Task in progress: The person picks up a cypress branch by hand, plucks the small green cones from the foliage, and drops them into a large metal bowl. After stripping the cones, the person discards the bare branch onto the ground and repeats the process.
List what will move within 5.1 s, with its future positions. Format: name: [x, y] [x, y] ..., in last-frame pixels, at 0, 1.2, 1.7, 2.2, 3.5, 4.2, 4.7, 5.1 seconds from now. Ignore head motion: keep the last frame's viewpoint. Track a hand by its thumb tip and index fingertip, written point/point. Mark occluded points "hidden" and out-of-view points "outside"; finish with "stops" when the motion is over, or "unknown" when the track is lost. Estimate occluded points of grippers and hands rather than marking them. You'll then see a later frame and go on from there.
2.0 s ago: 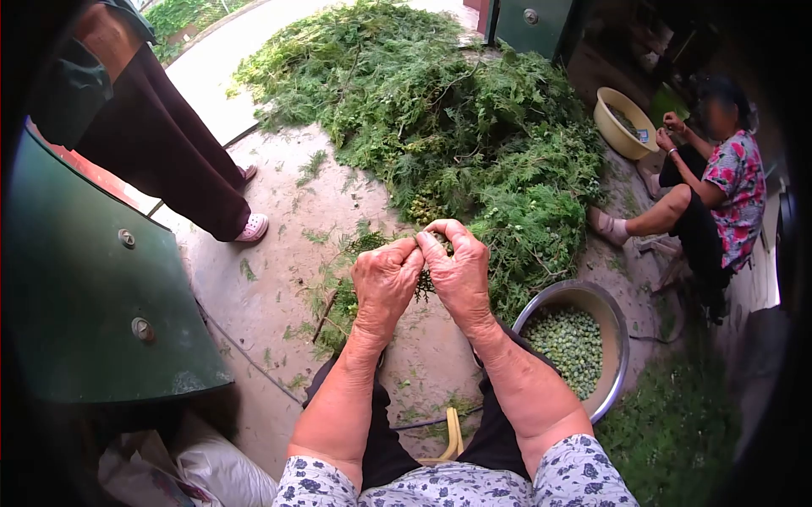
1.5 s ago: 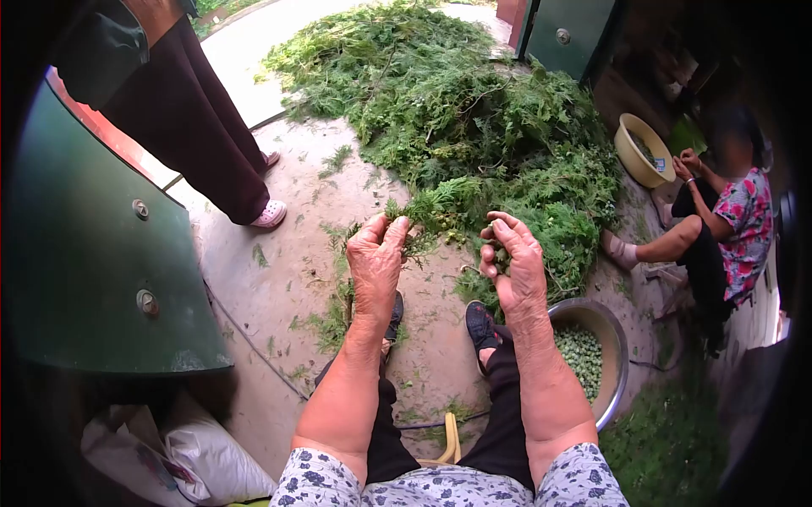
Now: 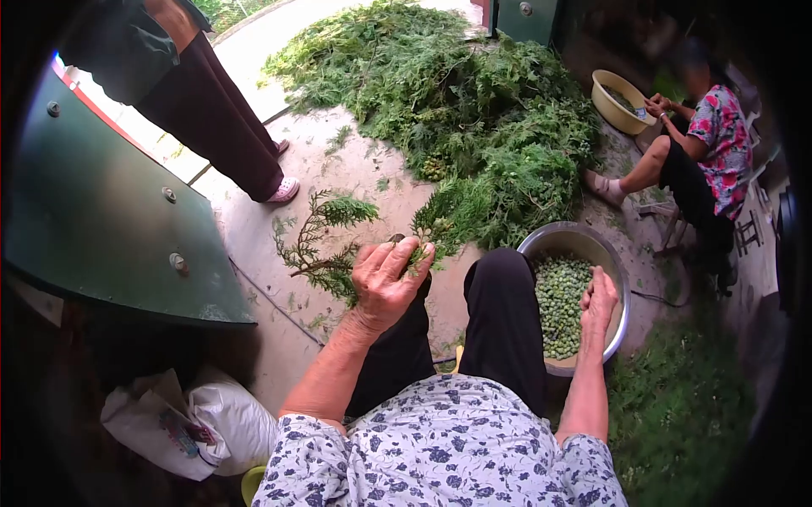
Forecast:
cypress branch: [349, 247] [390, 258] [376, 263] [375, 264] [360, 238] [401, 251] [442, 260] [473, 256]
handful of small green cones: [590, 289] [562, 272] hidden hidden hidden hidden hidden hidden
left hand: [413, 262]/[432, 248] [442, 284]/[451, 272] [447, 284]/[452, 273] [441, 282]/[456, 255] [350, 255]/[347, 256] [390, 278]/[390, 274] [445, 292]/[442, 291] [470, 290]/[469, 290]
right hand: [599, 268]/[592, 270] [563, 263]/[567, 258] [583, 304]/[585, 302] [470, 277]/[456, 257] [428, 284]/[421, 284] [450, 256]/[449, 257] [490, 240]/[485, 254] [515, 247]/[510, 248]

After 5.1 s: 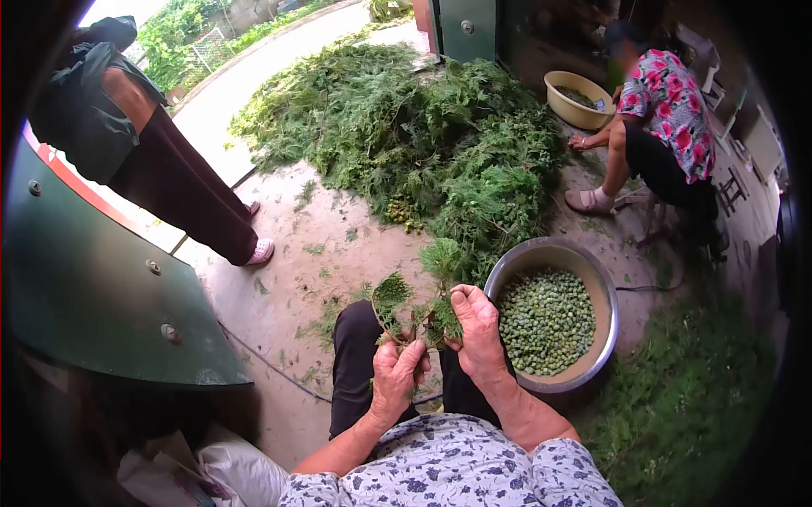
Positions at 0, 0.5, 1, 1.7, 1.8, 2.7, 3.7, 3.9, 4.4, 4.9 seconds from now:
cypress branch: [416, 307] [418, 273] [404, 262] [370, 243] [370, 250] [325, 270] [346, 208] [344, 212] [341, 207] [351, 205]
left hand: [418, 340]/[419, 339] [425, 299]/[426, 298] [406, 287]/[403, 285] [367, 238]/[370, 236] [367, 242]/[371, 240] [347, 266]/[336, 255] [354, 207]/[354, 202] [349, 208]/[351, 205] [347, 208]/[351, 206] [364, 211]/[365, 215]
right hand: [457, 292]/[454, 292] [565, 297]/[567, 285] [482, 229]/[486, 210] [692, 398]/[698, 403] [694, 462]/[691, 462] [365, 275]/[373, 256] [363, 204]/[358, 206] [355, 216]/[353, 220] [357, 208]/[360, 202] [356, 205]/[360, 204]

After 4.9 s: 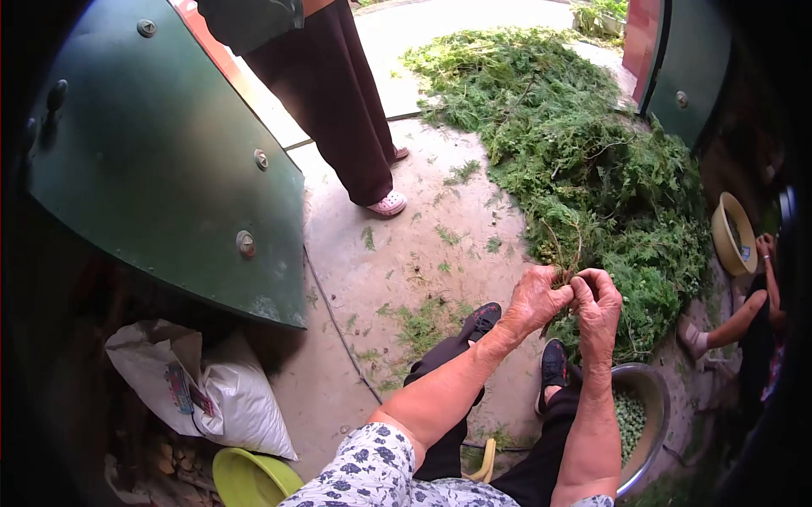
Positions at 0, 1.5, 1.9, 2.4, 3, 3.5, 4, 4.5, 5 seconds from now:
cypress branch: [563, 269] [563, 245] [580, 254] [571, 255] [519, 377] [502, 21] hidden hidden hidden
left hand: [572, 286]/[566, 286] [571, 260]/[573, 255] [580, 278]/[581, 266] [580, 269]/[581, 258] [543, 269]/[543, 274] [520, 242]/[524, 236] [570, 280]/[573, 276] [606, 281]/[607, 278] [584, 264]/[572, 235]
right hand: [573, 279]/[576, 277] [673, 353]/[675, 346] [618, 302]/[615, 294] [580, 307]/[571, 310] [550, 385]/[553, 383] [606, 142]/[619, 124] [557, 291]/[558, 283] [590, 298]/[594, 288] [566, 283]/[568, 266]

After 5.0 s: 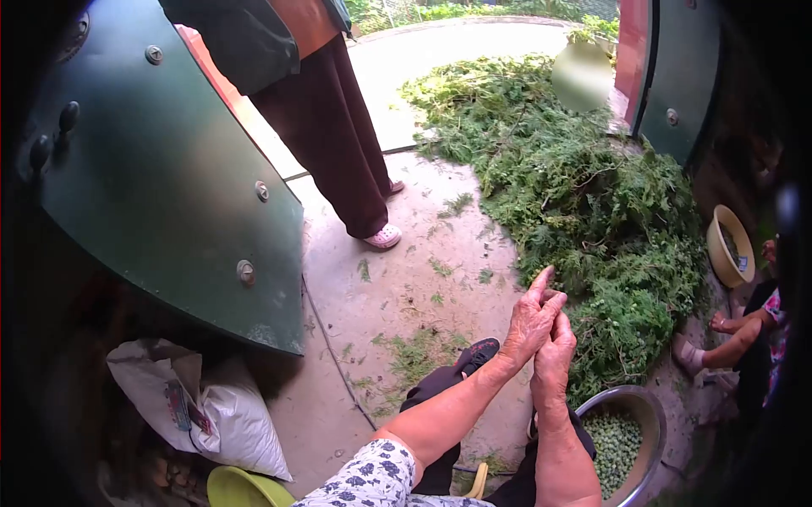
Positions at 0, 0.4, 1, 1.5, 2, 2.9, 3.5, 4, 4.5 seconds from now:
left hand: [561, 296]/[550, 268] [435, 33]/[371, 14] [565, 297]/[574, 313] [562, 296]/[568, 311] [556, 288]/[560, 293] [552, 289]/[558, 300] stops
right hand: [541, 315]/[545, 298] [539, 320]/[546, 303] [564, 316]/[556, 311] [558, 310]/[549, 304] [551, 313]/[547, 305] [546, 310]/[541, 303] stops

